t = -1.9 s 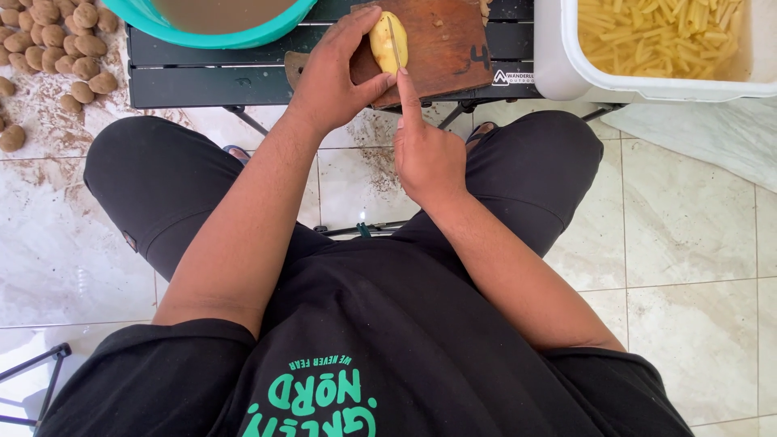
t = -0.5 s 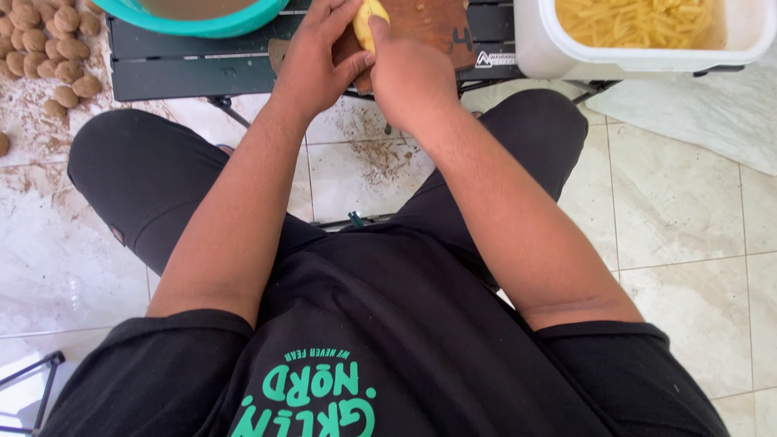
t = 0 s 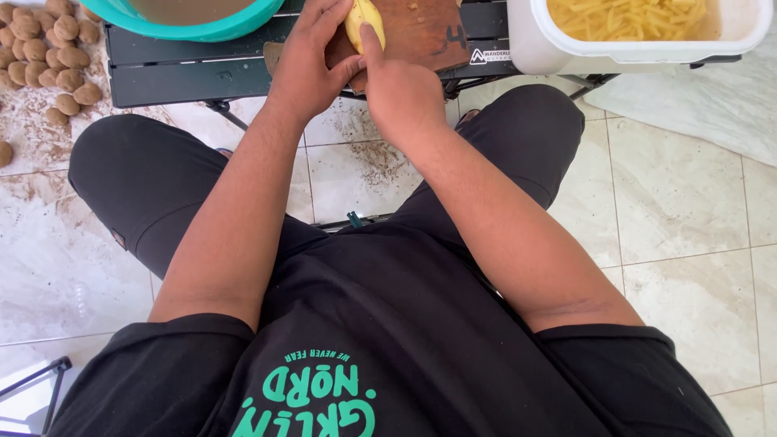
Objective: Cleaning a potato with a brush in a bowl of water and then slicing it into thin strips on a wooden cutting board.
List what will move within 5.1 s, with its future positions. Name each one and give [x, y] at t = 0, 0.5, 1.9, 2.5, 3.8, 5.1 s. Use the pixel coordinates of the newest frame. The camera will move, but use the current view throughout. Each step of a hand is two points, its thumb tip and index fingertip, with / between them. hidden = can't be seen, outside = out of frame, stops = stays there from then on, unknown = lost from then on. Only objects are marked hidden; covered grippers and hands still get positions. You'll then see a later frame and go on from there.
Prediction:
peeled potato half: [371, 22] [373, 19] [387, 43] stops
peeled potato half: [356, 28] [357, 26] [375, 51] [375, 51] [376, 49] [373, 40]
left hand: [368, 55]/outside [370, 55]/outside [392, 68]/[392, 11] [383, 67]/[394, 12] [382, 71]/[392, 12] [385, 68]/[380, 19]
right hand: [380, 78]/[370, 27] [373, 78]/[371, 30] [390, 87]/[391, 41] [391, 107]/[393, 58] [393, 120]/[391, 65] [396, 123]/[391, 67]

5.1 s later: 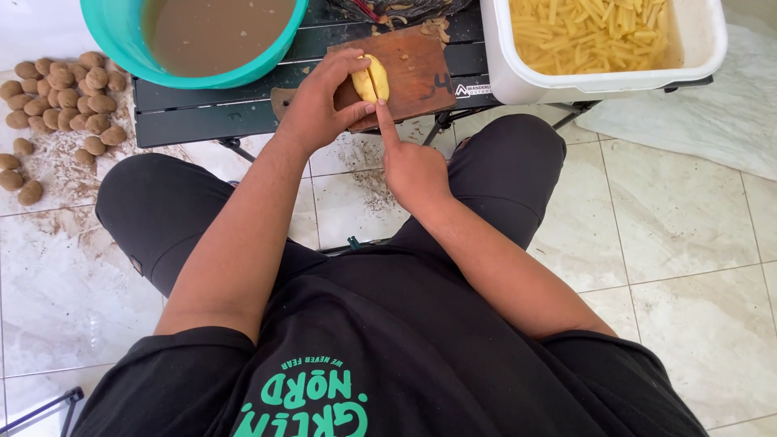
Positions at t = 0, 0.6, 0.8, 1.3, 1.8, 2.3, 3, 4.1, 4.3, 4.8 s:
peeled potato half: [379, 79] [379, 78] [379, 80] [379, 74] [391, 66] [391, 66] [380, 51] outside outside outside
peeled potato half: [363, 83] [364, 84] [363, 85] [362, 81] [360, 80] [242, 22] [228, 61] stops
knife with orange handle: [376, 95] [381, 103] [377, 103] [377, 95] [376, 89] [425, 71] hidden [398, 57] stops
pink toothbrush: [363, 8] [363, 8] [363, 8] [363, 8] [363, 8] [363, 8] [363, 8] outside outside outside
left hand: [375, 106]/[369, 65] [372, 109]/[369, 62] [374, 106]/[367, 65] [371, 105]/[367, 59] [375, 104]/[360, 53] [261, 47]/outside outside outside outside outside
right hand: [388, 152]/[382, 104] [391, 160]/[390, 114] [388, 161]/[379, 114] [388, 149]/[385, 104] [385, 145]/[383, 97] [430, 94]/[429, 64] [383, 73]/[385, 31] outside [343, 1]/outside outside

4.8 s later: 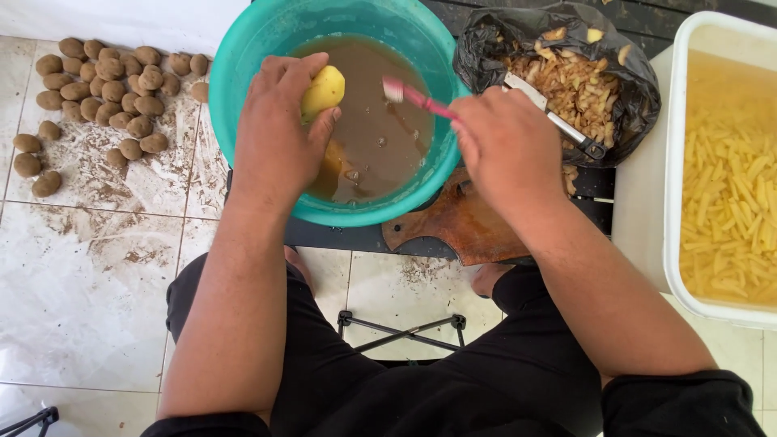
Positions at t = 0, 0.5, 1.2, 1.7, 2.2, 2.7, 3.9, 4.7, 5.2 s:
peeled potato half: [322, 91] [328, 96] [334, 103] [310, 84] [342, 104] [349, 109] [349, 111] [337, 104] [329, 99]
pink toothbrush: [437, 108] [397, 140] [406, 140] [413, 139] [395, 156] [426, 124] [414, 136] [396, 154] [423, 126]
left hand: [330, 112]/[323, 60] [297, 63]/[349, 70] [302, 75]/[357, 83] [278, 62]/[318, 58] [323, 85]/[369, 86] [336, 86]/[366, 111] [332, 86]/[367, 119] [330, 93]/[357, 108] [309, 80]/[357, 79]
right hand: [453, 119]/[455, 118] [440, 172]/[427, 140] [440, 170]/[426, 140] [455, 166]/[439, 141] [435, 192]/[420, 161] [463, 156]/[450, 128] [455, 175]/[440, 147] [434, 192]/[417, 165] [470, 155]/[457, 128]

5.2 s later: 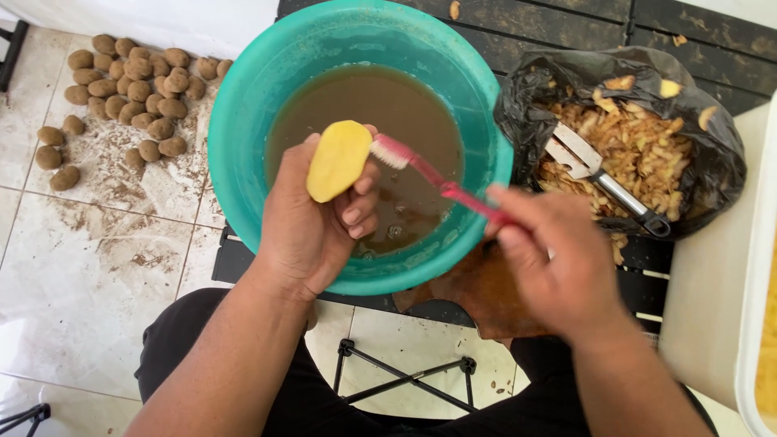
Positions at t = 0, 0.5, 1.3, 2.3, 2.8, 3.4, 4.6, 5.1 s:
peeled potato half: [339, 160] [361, 170] [411, 215] [553, 353] [553, 353] [529, 329] [559, 353] [558, 346]
knife with orange handle: [579, 315] [579, 315] [579, 315] [574, 340] [587, 355] [558, 342] [550, 354] [555, 358]
pink toothbrush: [449, 189] [520, 162] [525, 169] stops
left hand: [317, 134]/[375, 134] [330, 134]/[392, 145] [384, 181]/[407, 161] [517, 362]/[537, 293] [495, 333]/[527, 285] [499, 329]/[517, 281] [519, 339]/[553, 285] [521, 332]/[555, 288]
right hand: [504, 237]/[491, 197] [548, 196]/[551, 183] [584, 260]/[600, 267] [567, 367]/[569, 339] [582, 385]/[602, 332] [557, 374]/[570, 323] [541, 389]/[551, 332] [556, 390]/[557, 331]

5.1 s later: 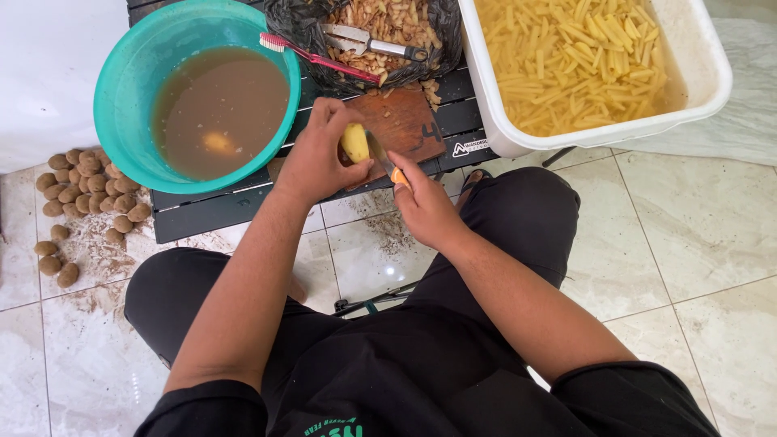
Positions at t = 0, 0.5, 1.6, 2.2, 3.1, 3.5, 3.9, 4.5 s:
peeled potato half: [354, 142] [341, 141] [339, 137] [341, 133] [348, 140] stops
knife with orange handle: [391, 169] [364, 164] [352, 151] [353, 147] [354, 149] [360, 151] [365, 162] [365, 166]
left hand: [367, 166]/[363, 120] [361, 163]/[339, 114] [360, 160]/[337, 113] [350, 159]/[337, 110] [344, 121]/[340, 111] [343, 122]/[341, 112] [344, 122]/[345, 112] [347, 131]/[336, 108]
right hand: [398, 188]/[386, 152] [385, 204]/[372, 165] [376, 201]/[357, 155] [373, 195]/[357, 151] [370, 192]/[354, 150] [375, 191]/[362, 148] [380, 205]/[364, 167] [375, 199]/[361, 162]

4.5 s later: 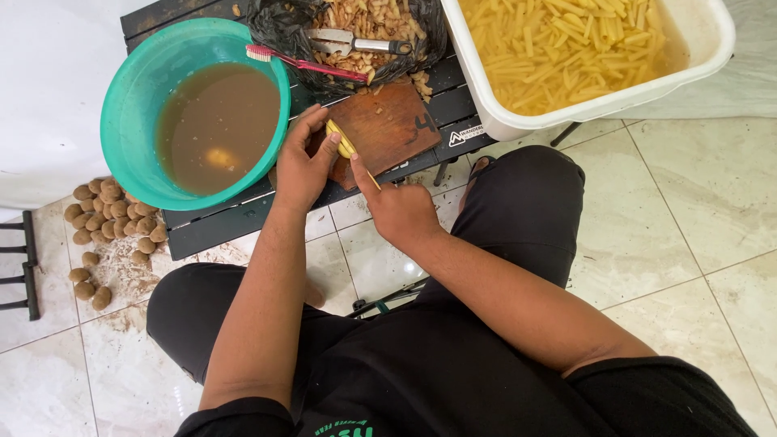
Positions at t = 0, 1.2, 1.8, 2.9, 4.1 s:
left hand: [338, 132]/[327, 110] [341, 134]/[331, 121] [358, 162]/[332, 121] [356, 161]/[334, 120] [341, 162]/[325, 115]

